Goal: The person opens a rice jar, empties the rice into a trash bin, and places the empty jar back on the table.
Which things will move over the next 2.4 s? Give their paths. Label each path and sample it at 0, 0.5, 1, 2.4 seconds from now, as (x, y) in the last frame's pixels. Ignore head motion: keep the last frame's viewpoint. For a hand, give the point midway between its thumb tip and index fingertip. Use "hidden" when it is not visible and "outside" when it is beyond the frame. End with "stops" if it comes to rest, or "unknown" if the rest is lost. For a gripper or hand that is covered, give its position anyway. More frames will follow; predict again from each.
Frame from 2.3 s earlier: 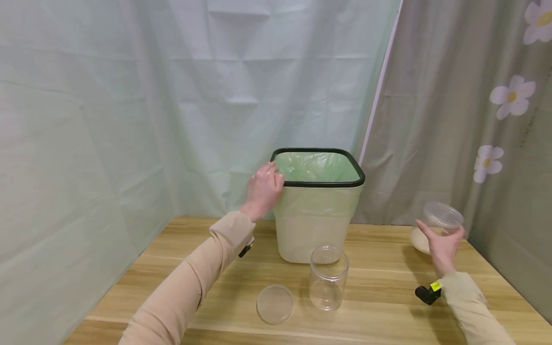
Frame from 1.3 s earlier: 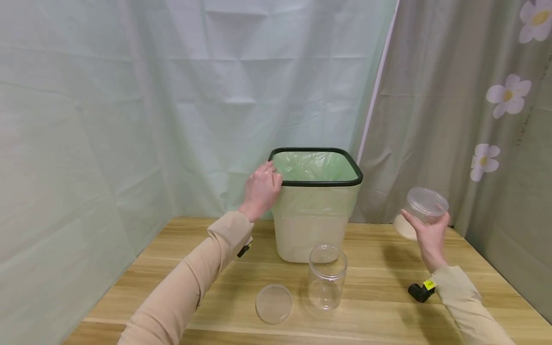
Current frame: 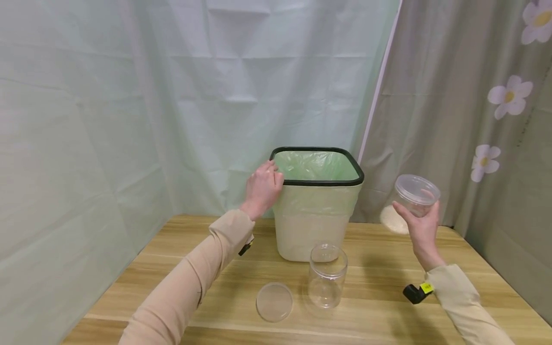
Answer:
clear plastic jar with rice: (409, 204) (404, 203) (401, 202) (377, 204)
clear screw lid of the rice jar: (417, 188) (412, 186) (408, 186) (381, 190)
left hand: (268, 170) (269, 170) (270, 169) (292, 185)
right hand: (402, 197) (396, 196) (390, 196) (368, 201)

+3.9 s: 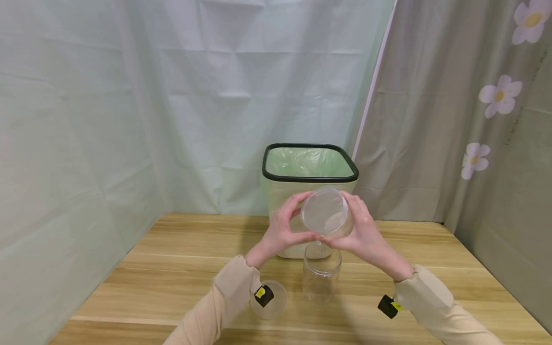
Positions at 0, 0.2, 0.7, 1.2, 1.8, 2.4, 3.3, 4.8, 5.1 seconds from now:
clear plastic jar with rice: (329, 217) (328, 217) (325, 220) (325, 220) (325, 221) (324, 221) (324, 222) (329, 229) (329, 229)

